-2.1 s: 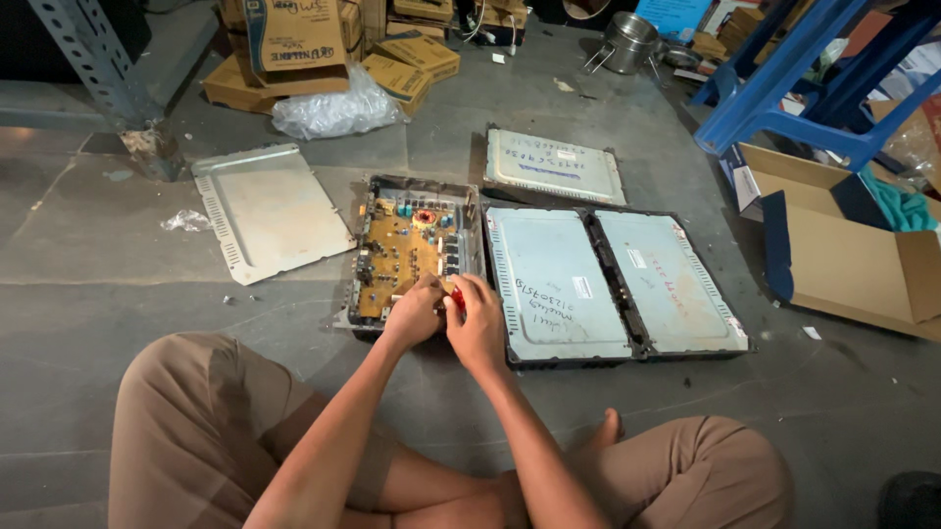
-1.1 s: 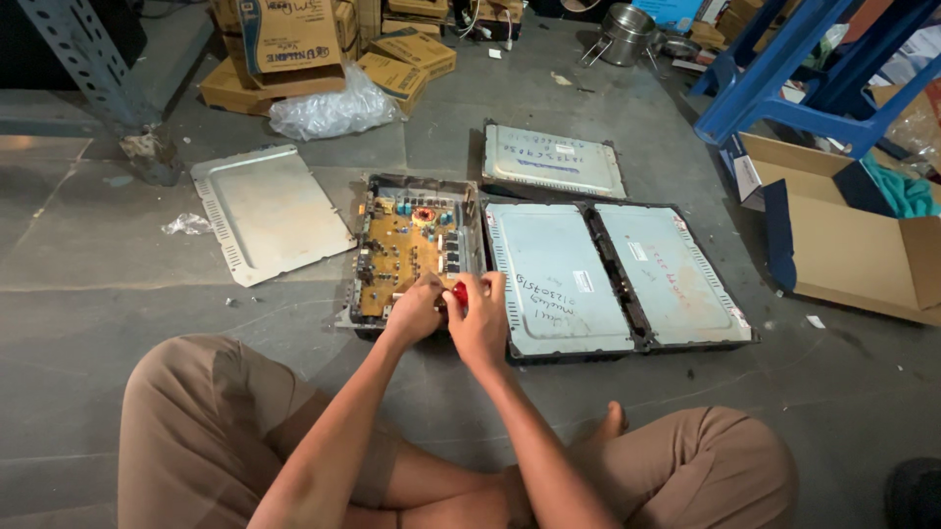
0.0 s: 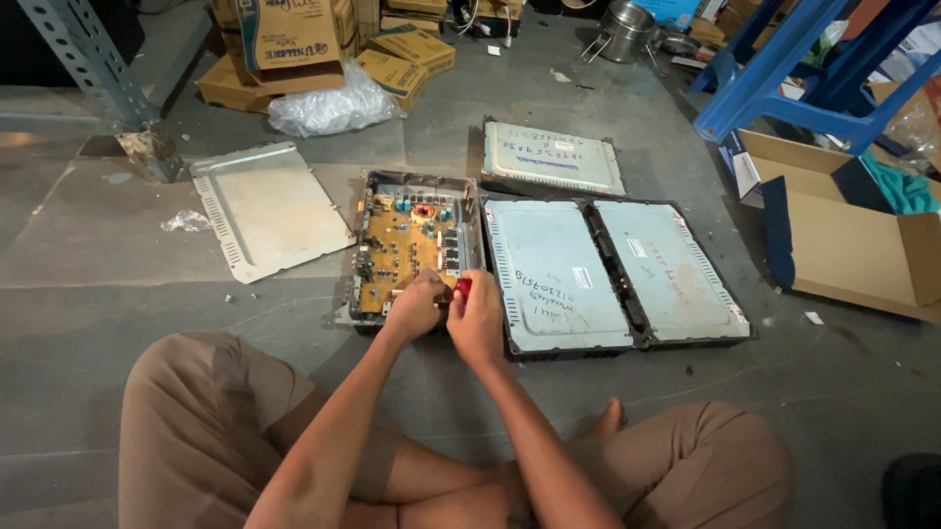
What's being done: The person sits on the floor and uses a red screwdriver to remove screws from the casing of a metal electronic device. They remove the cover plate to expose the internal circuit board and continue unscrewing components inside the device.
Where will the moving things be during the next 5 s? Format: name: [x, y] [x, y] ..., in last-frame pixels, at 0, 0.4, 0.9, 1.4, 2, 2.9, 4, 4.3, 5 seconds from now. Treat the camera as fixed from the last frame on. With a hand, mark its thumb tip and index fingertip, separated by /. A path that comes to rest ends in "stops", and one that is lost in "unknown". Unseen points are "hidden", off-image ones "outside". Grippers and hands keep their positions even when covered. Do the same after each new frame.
red screwdriver: [463, 288] [462, 292] [455, 294] [452, 295] [457, 294] [453, 295] [484, 282] stops
left hand: [442, 302]/[447, 294] [447, 302]/[445, 294] [442, 304]/[445, 295] [443, 298]/[446, 293] [446, 303]/[447, 293] [446, 305]/[444, 295] [452, 302]/[446, 296] [392, 275]/[392, 268] [295, 286]/[295, 281]
right hand: [458, 292]/[465, 276] [451, 294]/[459, 279] [458, 298]/[454, 276] [447, 296]/[452, 277] [449, 295]/[453, 273] [456, 301]/[454, 275] [474, 282]/[484, 265] stops

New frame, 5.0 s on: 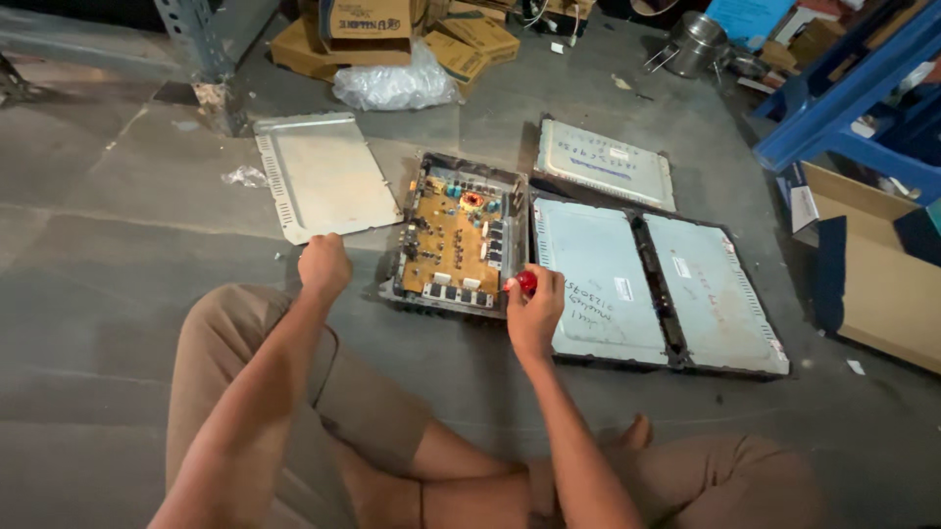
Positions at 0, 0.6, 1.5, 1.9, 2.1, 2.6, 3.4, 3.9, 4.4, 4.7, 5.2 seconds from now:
red screwdriver: [525, 282] [519, 285] [526, 286] [526, 287] [524, 288] [523, 289] [525, 290] [526, 290] [527, 284] [509, 278] [456, 271]
left hand: [335, 257]/[335, 252] [311, 250]/[310, 246] [286, 247]/[282, 247] [253, 248]/[243, 249] [263, 250]/[262, 250] [307, 257]/[289, 262] [273, 247]/[271, 245] [315, 258]/[319, 256] [336, 267]/[341, 272] [334, 266]/[342, 268] [333, 278]/[338, 268]
right hand: [513, 282]/[526, 266] [510, 287]/[519, 272] [516, 286]/[525, 272] [514, 287]/[524, 272] [512, 287]/[522, 273] [513, 290]/[522, 277] [514, 288]/[524, 277] [515, 288]/[525, 277] [516, 285]/[529, 273] [501, 280]/[516, 264] [454, 269]/[464, 252]

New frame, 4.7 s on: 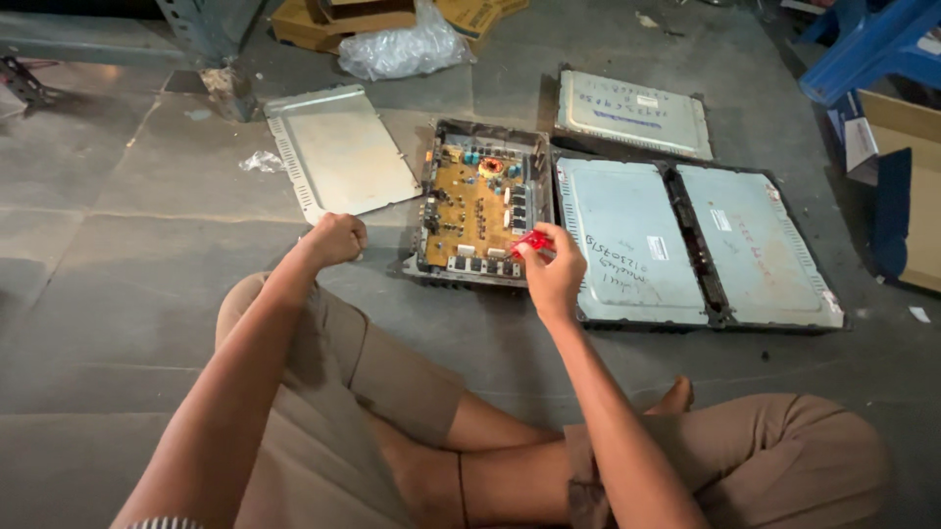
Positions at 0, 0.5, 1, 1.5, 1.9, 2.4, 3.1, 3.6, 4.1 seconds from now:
red screwdriver: [532, 242] [478, 239] [474, 249] [458, 247] stops
right hand: [523, 245]/[539, 228] [475, 237]/[484, 219] [471, 248]/[482, 228] [457, 248]/[458, 224] [445, 243]/[448, 225] [454, 242]/[454, 228] [445, 241]/[447, 229] [444, 245]/[445, 232] [441, 248]/[448, 233]

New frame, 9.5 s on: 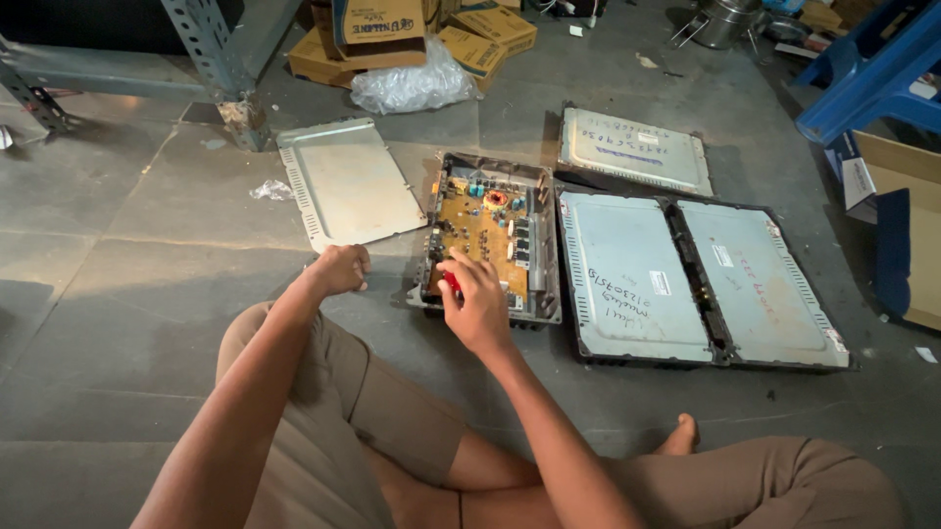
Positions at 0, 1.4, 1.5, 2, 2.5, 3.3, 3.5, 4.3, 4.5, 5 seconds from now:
right hand: [444, 281]/[445, 265] [445, 277]/[447, 266] [448, 277]/[449, 259] [453, 276]/[452, 261] [442, 276]/[445, 264] [459, 278]/[446, 256] [452, 284]/[447, 263] [450, 277]/[458, 270] [465, 276]/[463, 258] [468, 278]/[453, 260]

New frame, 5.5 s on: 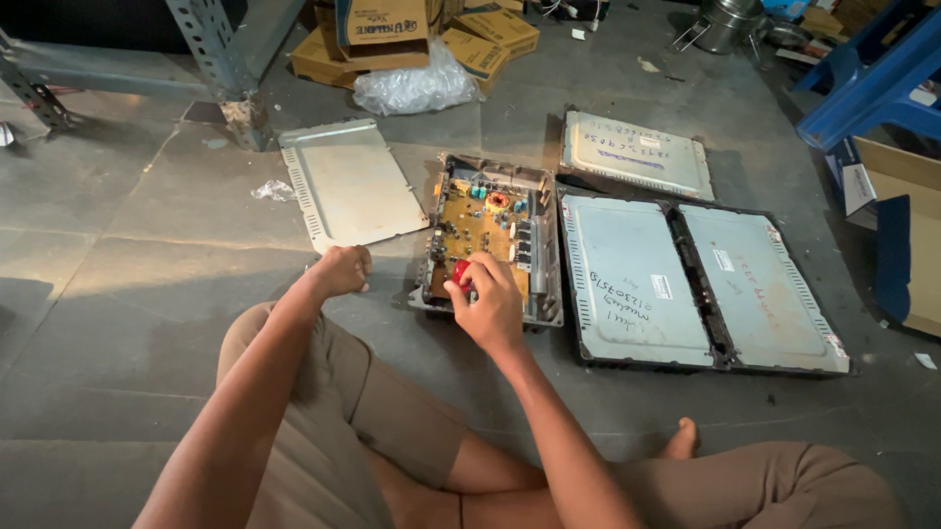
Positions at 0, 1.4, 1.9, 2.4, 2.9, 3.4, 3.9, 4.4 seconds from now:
right hand: [450, 283]/[469, 283] [466, 276]/[459, 263] [459, 279]/[458, 266] [466, 281]/[453, 254] [455, 279]/[456, 265] [458, 280]/[451, 267] stops

